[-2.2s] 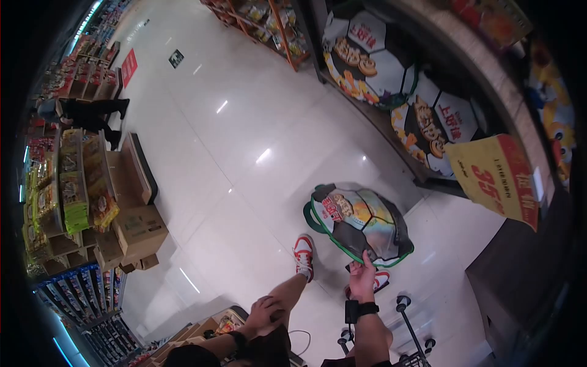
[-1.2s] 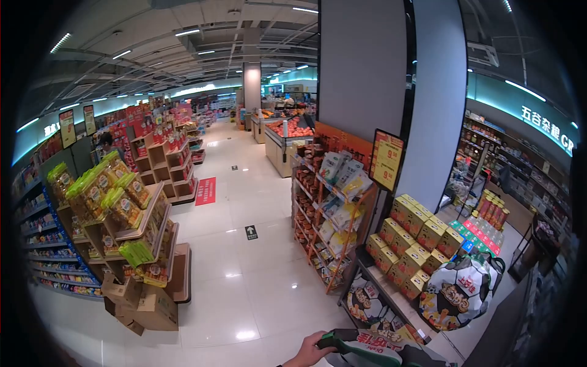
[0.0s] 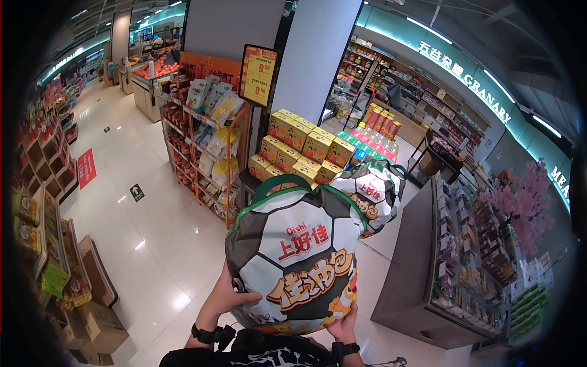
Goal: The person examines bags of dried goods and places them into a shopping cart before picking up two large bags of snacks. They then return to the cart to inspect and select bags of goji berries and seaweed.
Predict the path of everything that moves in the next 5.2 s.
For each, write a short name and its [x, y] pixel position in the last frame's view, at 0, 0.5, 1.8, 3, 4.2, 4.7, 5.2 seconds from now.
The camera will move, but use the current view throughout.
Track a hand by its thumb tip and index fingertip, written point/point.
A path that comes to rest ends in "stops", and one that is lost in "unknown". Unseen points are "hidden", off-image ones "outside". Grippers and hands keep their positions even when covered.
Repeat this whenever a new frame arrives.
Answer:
soccer-ball patterned snack bag: [295, 259] [290, 251] [292, 234] [346, 257] [341, 227] [338, 229] [334, 221]
left hand: [260, 294]/[239, 250] [233, 277]/[226, 262] [249, 247]/[258, 243] [352, 224]/[352, 225] [326, 190]/[323, 192] [325, 195]/[319, 191] [344, 216]/[341, 215]
right hand: [355, 300]/[339, 291] [339, 303]/[341, 288] [342, 273]/[348, 262] [378, 271]/[385, 266] [382, 224]/[387, 226] [382, 226]/[392, 229] [403, 279]/[407, 281]

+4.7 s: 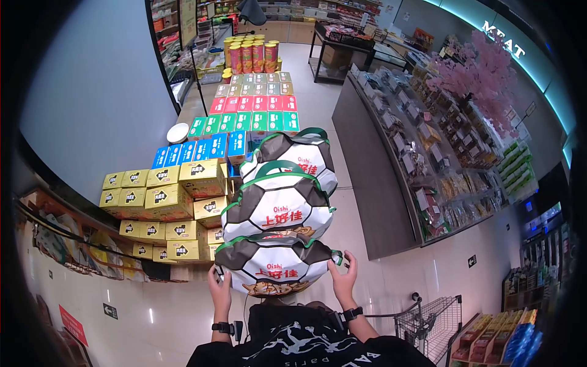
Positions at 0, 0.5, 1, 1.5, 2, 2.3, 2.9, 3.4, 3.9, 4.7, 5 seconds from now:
metal shopping cart: [429, 328] [429, 328] [429, 328] [468, 343] [459, 346] [448, 358] outside outside [434, 365] [404, 366] outside
left hand: [228, 273]/[218, 266] [270, 295]/[267, 295] [334, 324]/[331, 314] [388, 308]/[385, 300] [432, 307]/[431, 302] [434, 321]/[433, 315] [431, 331]/[431, 324] [429, 330]/[428, 323] [434, 333]/[433, 328] [389, 324]/[397, 318] [393, 327]/[396, 322]
right hand: [330, 263]/[345, 253] [389, 301]/[395, 297] [423, 350]/[417, 350] [427, 354]/[421, 355] outside outside outside outside outside outside outside

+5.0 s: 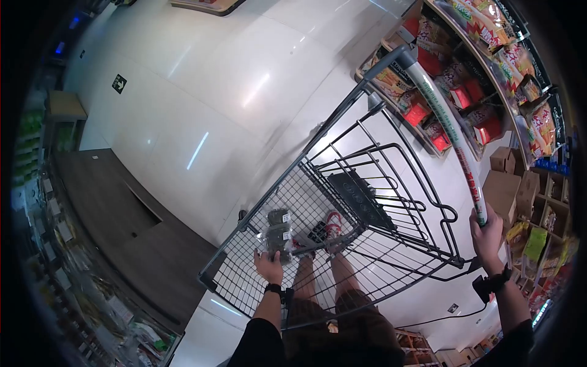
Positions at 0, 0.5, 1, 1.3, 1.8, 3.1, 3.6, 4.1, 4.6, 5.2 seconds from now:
metal shopping cart: [349, 206] [341, 218] [329, 258] [215, 307] stops
clear pouch of dark curled dried leaves: [274, 244] [284, 274] outside outside outside outside outside outside outside outside
left hand: [278, 255]/[267, 254] [284, 287]/[275, 291] outside outside outside outside outside outside outside outside
right hand: [476, 214]/[480, 216] [474, 218]/[481, 218] [491, 238]/[509, 217] outside outside outside outside outside outside outside

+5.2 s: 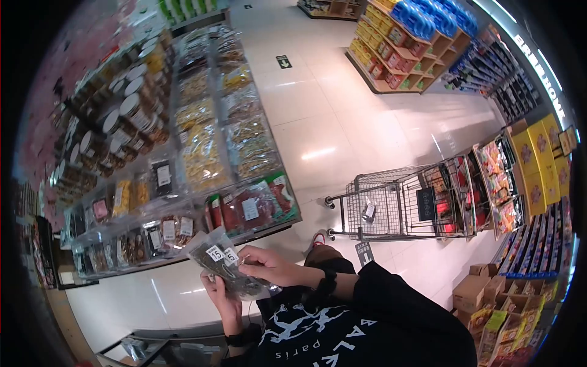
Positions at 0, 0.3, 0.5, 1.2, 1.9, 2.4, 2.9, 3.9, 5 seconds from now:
clear pouch of dark curled dried leaves: [220, 266] [315, 234] [335, 228] [284, 268] [294, 270] [257, 310] [215, 336] [120, 298] [95, 330]
clear pouch of dark green dried leaves: [244, 272] [320, 238] [336, 229] [286, 268] [295, 268] [259, 311] [217, 337] [124, 300] [111, 347]
clear pouch of dark dried goods: [369, 211] [369, 211] [369, 211] [371, 207] [386, 185] [255, 306] [212, 336] [121, 301] [109, 347]
left hand: [216, 277]/[214, 265] [309, 238]/[306, 229] [333, 235]/[326, 229] [284, 268]/[274, 271] [293, 275]/[288, 269] [262, 323]/[256, 313] [223, 340]/[218, 336] [117, 310]/[122, 306] [103, 345]/[104, 343]
right hand: [244, 271]/[239, 266] [350, 223]/[341, 223] [385, 204]/[383, 205] [362, 216]/[377, 218] [388, 193]/[389, 190] [262, 290]/[258, 283] [206, 334]/[205, 325] [121, 290]/[124, 285] [98, 337]/[100, 332]

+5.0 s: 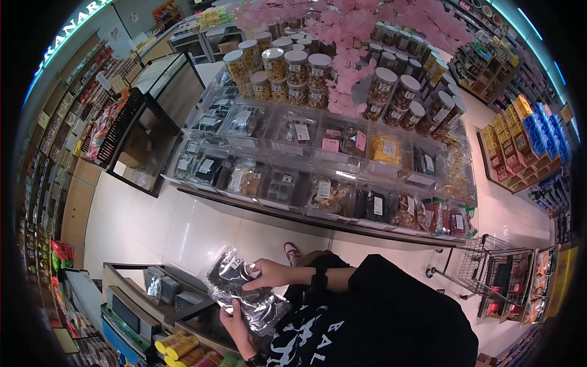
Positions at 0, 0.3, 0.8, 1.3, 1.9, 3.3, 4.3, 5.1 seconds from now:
clear pouch of dark curled dried leaves: [233, 272] [209, 260] [202, 282] [196, 298] [188, 280] [147, 216] [173, 145] [160, 131]
clear pouch of dark green dried leaves: [257, 307] [234, 293] [223, 312] [221, 326] [215, 307] [157, 244] [128, 178] [96, 163]
clear pouch of dark dried goods: [260, 309] [236, 296] [225, 314] [223, 328] [217, 308] [157, 246] [128, 179] [96, 164]
left hand: [235, 300]/[234, 297] [212, 284]/[214, 283] [206, 301]/[207, 307] [202, 312]/[201, 321] [195, 298]/[199, 298] [145, 231]/[148, 233] [116, 176]/[126, 173] [98, 167]/[104, 161]
right hand: [247, 287]/[245, 279] [223, 272]/[222, 260] [214, 298]/[216, 283] [203, 316]/[207, 307] [192, 298]/[191, 286] [146, 220]/[155, 220] [176, 145]/[176, 142] [160, 132]/[158, 131]

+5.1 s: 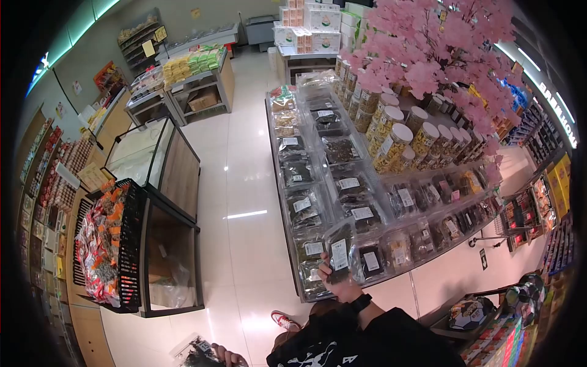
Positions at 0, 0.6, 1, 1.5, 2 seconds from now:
clear pouch of dark curled dried leaves: [338, 254] [300, 257] [297, 220] [287, 213] [222, 212]
clear pouch of dark green dried leaves: [197, 354] [151, 336] [138, 269] [142, 219] [134, 184]
clear pouch of dark dried goods: [199, 355] [152, 338] [139, 271] [142, 221] [134, 185]
left hand: [209, 357]/[211, 343] [159, 336]/[163, 326] [144, 266]/[153, 259] [150, 217]/[162, 212] [140, 185]/[149, 182]
right hand: [341, 255]/[328, 255] [301, 251]/[285, 245] [312, 222]/[294, 206] [315, 219]/[291, 198] [236, 225]/[233, 198]

